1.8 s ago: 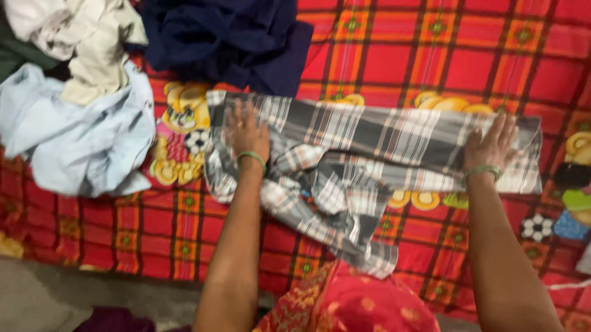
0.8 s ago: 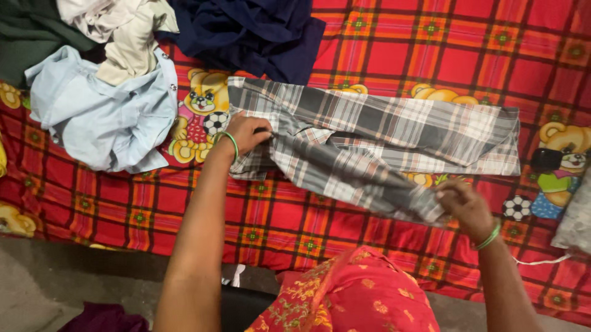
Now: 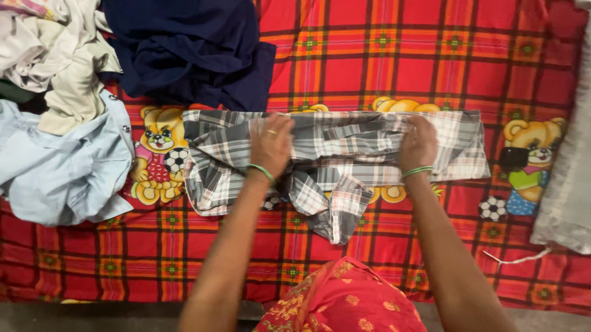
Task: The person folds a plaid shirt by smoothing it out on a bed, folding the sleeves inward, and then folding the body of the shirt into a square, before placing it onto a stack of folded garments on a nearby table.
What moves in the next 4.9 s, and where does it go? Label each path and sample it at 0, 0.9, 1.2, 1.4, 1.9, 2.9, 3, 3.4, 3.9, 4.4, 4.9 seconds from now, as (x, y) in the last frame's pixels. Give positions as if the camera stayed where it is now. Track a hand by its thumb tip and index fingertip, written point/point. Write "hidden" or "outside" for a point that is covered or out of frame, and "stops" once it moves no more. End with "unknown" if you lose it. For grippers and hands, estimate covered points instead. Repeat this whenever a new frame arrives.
grey and white plaid shirt: (331, 155) (343, 147) (330, 149) (331, 149) (329, 150) (338, 151) (345, 152) (345, 152) (344, 149) (350, 151) (349, 157)
left hand: (288, 135)/(289, 122) (335, 147)/(328, 122) (307, 152)/(301, 127) (267, 157)/(257, 135) (254, 151)/(244, 129) (312, 143)/(306, 120) (321, 143)/(316, 120) (363, 140)/(363, 117) (403, 144)/(409, 122) (394, 159)/(400, 144) (282, 206)/(289, 193)
right hand: (408, 134)/(407, 121) (368, 126)/(385, 107) (325, 135)/(335, 110) (271, 156)/(266, 133) (257, 152)/(254, 131) (315, 142)/(315, 121) (325, 140)/(325, 119) (370, 134)/(378, 112) (409, 140)/(417, 118) (413, 152)/(417, 130) (360, 208)/(348, 197)

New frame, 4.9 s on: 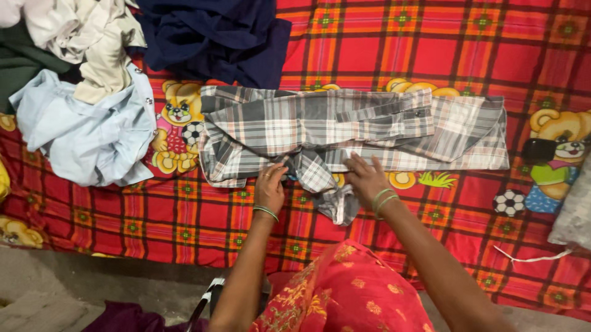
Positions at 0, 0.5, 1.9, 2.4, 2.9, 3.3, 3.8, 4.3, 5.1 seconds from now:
left hand: (278, 180)/(285, 167) (286, 167)/(291, 152) (349, 139)/(355, 126) (315, 144)/(311, 123) (292, 146)/(287, 129) (304, 152)/(298, 133) (341, 149)/(338, 125) (381, 140)/(383, 115) (426, 135)/(434, 110)
right hand: (358, 188)/(346, 176) (472, 144)/(475, 139) (461, 134)/(460, 119) (326, 145)/(323, 120) (295, 147)/(295, 126) (305, 153)/(305, 131) (343, 147)/(344, 126) (385, 140)/(389, 117) (433, 130)/(441, 108)

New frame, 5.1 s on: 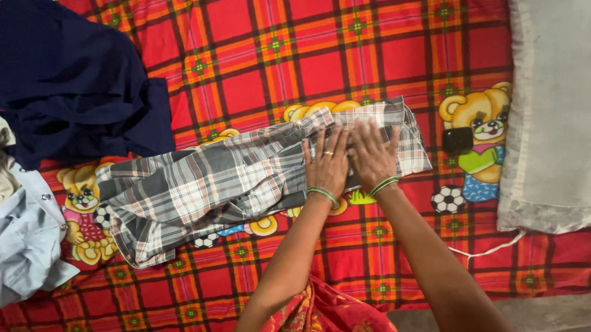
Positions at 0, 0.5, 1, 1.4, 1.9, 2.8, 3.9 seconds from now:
grey and white plaid shirt: (263, 175) (258, 173) (252, 173) (253, 174) (255, 174) (251, 176) (242, 177)
left hand: (345, 155)/(345, 129) (354, 151)/(355, 126) (352, 148)/(352, 123) (348, 135)/(335, 112) (360, 144)/(339, 115) (359, 143)/(338, 115) (305, 138)/(320, 121)
right hand: (351, 149)/(354, 124) (360, 143)/(363, 119) (373, 146)/(381, 124) (376, 146)/(384, 124) (377, 148)/(386, 125) (397, 175)/(399, 165) (344, 166)/(360, 152)

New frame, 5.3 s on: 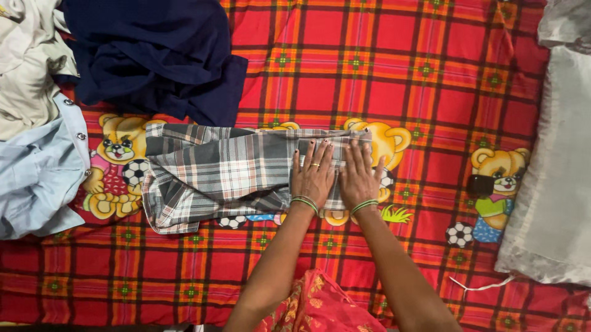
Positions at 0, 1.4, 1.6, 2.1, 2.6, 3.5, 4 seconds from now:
left hand: (333, 171)/(330, 145) (339, 165)/(337, 139) (336, 168)/(334, 143) (319, 173)/(316, 149) (316, 170)/(313, 147) (321, 183)/(313, 157) (335, 190)/(327, 163)
right hand: (340, 169)/(346, 145) (344, 160)/(350, 138) (342, 163)/(348, 140) (325, 169)/(328, 148) (322, 166)/(325, 145) (357, 163)/(371, 151) (366, 171)/(378, 161)

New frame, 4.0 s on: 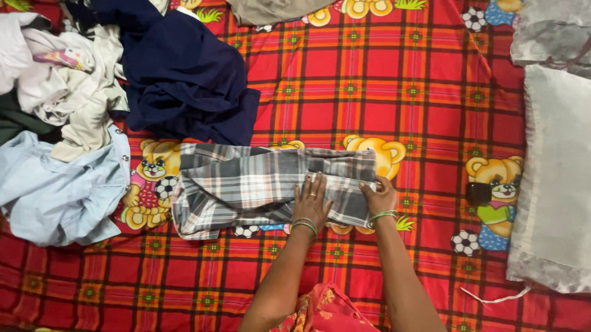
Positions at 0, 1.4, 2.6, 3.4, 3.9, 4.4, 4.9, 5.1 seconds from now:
grey and white plaid shirt: (274, 187) (293, 192) (292, 198) (292, 194) (293, 192) (323, 203) (310, 203) (302, 209)
left hand: (332, 201)/(324, 176) (288, 188)/(284, 177) (321, 187)/(319, 168) (321, 187)/(320, 167) (320, 207)/(315, 185) (341, 219)/(338, 196) (301, 216)/(310, 205) (263, 219)/(275, 210)
right hand: (362, 185)/(374, 177) (313, 200)/(310, 187) (325, 183)/(331, 167) (326, 183)/(331, 166) (347, 200)/(362, 188) (363, 214)/(375, 206) (294, 231)/(308, 210) (270, 233)/(272, 217)

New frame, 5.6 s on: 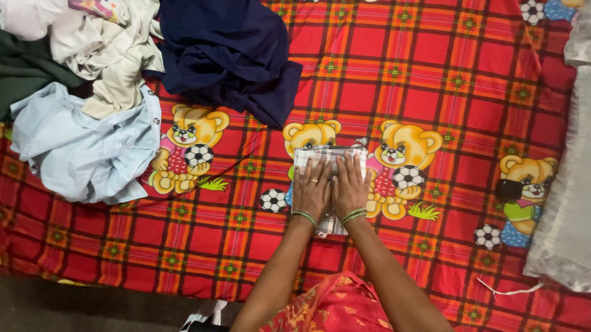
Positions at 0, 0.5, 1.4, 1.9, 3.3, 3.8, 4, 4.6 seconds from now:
grey and white plaid shirt: (330, 189) (331, 191) (331, 191) (330, 189) (336, 177) stops
left hand: (327, 181)/(325, 160) (330, 178)/(327, 158) (329, 172)/(327, 154) (328, 176)/(325, 157) (277, 201)/(273, 194) (324, 174)/(316, 170) (312, 183)/(308, 176) (304, 161)/(302, 157)
right hand: (336, 179)/(340, 158) (334, 174)/(338, 155) (334, 168)/(338, 152) (337, 172)/(343, 154) (336, 231)/(328, 218) (380, 178)/(387, 170) (376, 170)/(381, 164) (370, 171)/(374, 165)

